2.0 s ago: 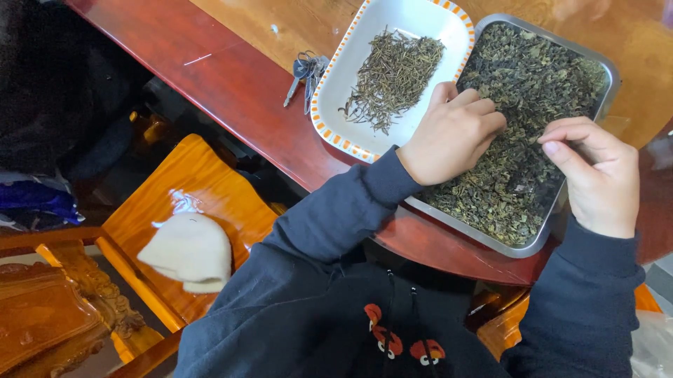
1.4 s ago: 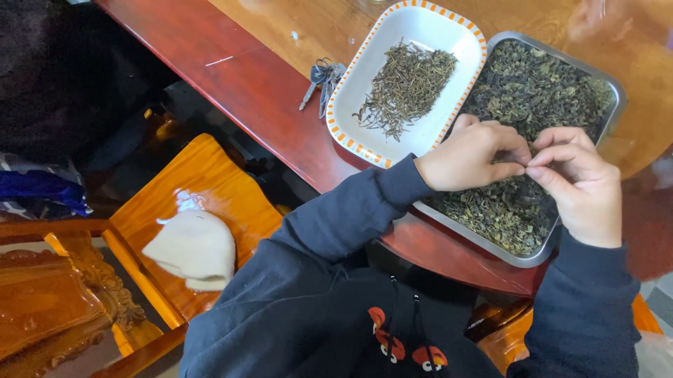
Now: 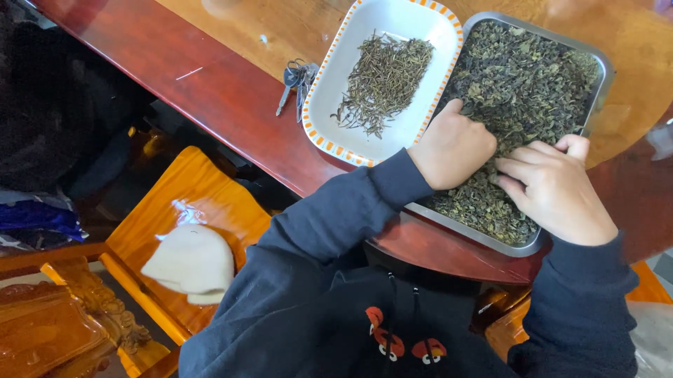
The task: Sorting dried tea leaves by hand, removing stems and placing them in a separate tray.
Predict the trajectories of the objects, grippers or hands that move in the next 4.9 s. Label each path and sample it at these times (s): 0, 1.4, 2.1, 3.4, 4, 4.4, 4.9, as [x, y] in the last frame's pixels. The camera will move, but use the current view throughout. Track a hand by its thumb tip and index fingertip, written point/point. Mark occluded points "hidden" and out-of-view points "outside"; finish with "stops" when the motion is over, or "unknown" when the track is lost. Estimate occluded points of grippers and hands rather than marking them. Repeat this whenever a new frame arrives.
left hand: [483, 141]/[475, 156] [460, 104]/[457, 111] [457, 126]/[464, 128] [469, 118]/[467, 120] [464, 143]/[458, 151] [456, 149]/[449, 158] [457, 147]/[453, 158]
right hand: [496, 172]/[494, 175] [530, 149]/[525, 145] [489, 154]/[482, 153] [535, 129]/[531, 127] [558, 124]/[563, 127] [520, 177]/[521, 172] [514, 179]/[521, 174]

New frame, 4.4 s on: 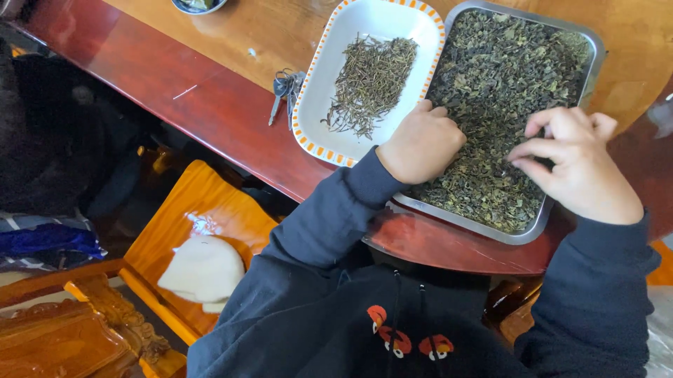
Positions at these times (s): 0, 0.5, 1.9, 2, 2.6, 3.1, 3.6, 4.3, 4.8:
dried tea leaf with stem: hidden [508, 170] [505, 148] [504, 143] hidden hidden hidden hidden hidden
left hand: [448, 143]/[442, 152] [449, 140]/[446, 152] [503, 152]/[503, 151] [495, 141]/[493, 141] [439, 121]/[439, 128] [459, 147]/[448, 155] [464, 119]/[490, 105] [441, 102]/[462, 96] [439, 103]/[457, 102]
right hand: [514, 166]/[515, 160] [509, 168]/[516, 163] [508, 145]/[510, 143] [512, 141]/[512, 137] [544, 135]/[516, 135] [516, 167]/[492, 184] [517, 147]/[491, 125] [528, 124]/[519, 120] [545, 108]/[520, 98]

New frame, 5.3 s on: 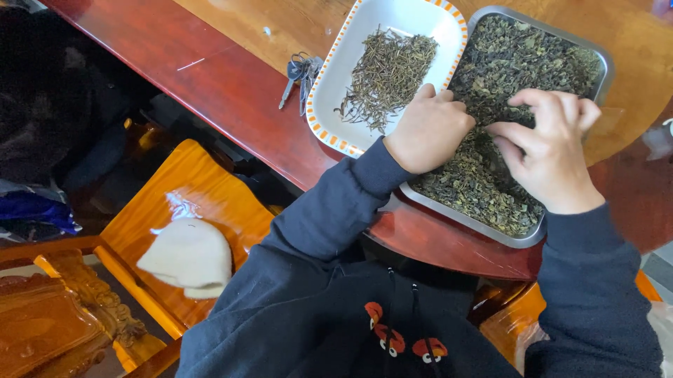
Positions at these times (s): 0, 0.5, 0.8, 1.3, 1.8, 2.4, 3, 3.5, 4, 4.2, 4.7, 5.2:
left hand: [457, 127]/[458, 134] [460, 126]/[457, 135] [481, 123]/[483, 120] [452, 102]/[448, 106] [457, 137]/[447, 142] [484, 142]/[482, 142] [449, 108]/[455, 120] [453, 131]/[448, 136] [454, 125]/[449, 135] [454, 126]/[451, 135] [457, 131]/[451, 138] [459, 135]/[455, 142]
right hand: [497, 130]/[491, 133] [499, 129]/[494, 135] [515, 123]/[520, 127] [547, 122]/[546, 118] [561, 162]/[543, 188] [528, 163]/[505, 155] [535, 141]/[522, 136] [529, 136]/[499, 137] [549, 117]/[524, 124] [536, 112]/[529, 115] [522, 117]/[527, 119] [527, 117]/[530, 110]

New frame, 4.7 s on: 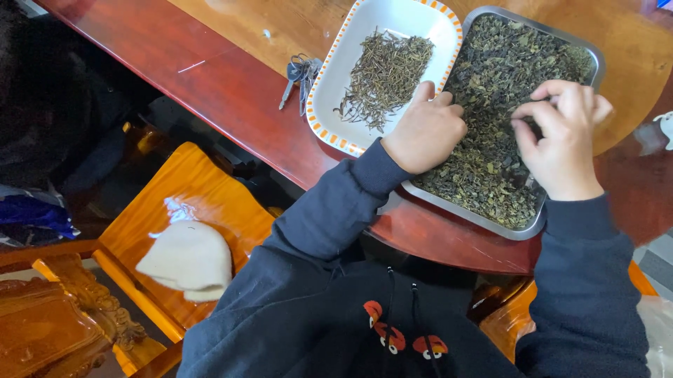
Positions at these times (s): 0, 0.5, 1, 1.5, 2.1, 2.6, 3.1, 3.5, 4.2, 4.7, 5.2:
dried tea leaf with stem: hidden hidden hidden hidden [549, 116] [545, 127] [503, 136] hidden hidden hidden hidden
left hand: [454, 130]/[448, 136] [456, 133]/[452, 140] [455, 133]/[452, 142] [456, 134]/[452, 144] [468, 138]/[467, 144] [487, 138]/[490, 135] [493, 130]/[492, 134] [416, 87]/[444, 82] [467, 149]/[458, 156] [465, 121]/[485, 119] [464, 110]/[461, 114]
right hand: [517, 115]/[521, 117] [522, 114]/[524, 108] [554, 108]/[552, 103] [540, 119]/[542, 116] [550, 113]/[555, 115] [554, 120]/[549, 118] [511, 136]/[510, 133] [502, 162]/[489, 162] [502, 171]/[481, 173] [528, 134]/[516, 115] [543, 122]/[534, 116]

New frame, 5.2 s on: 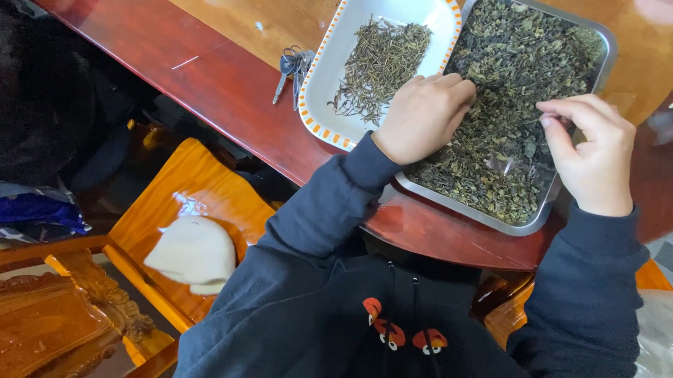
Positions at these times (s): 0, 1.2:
left hand: [466, 102]/[463, 106] [468, 123]/[457, 131]

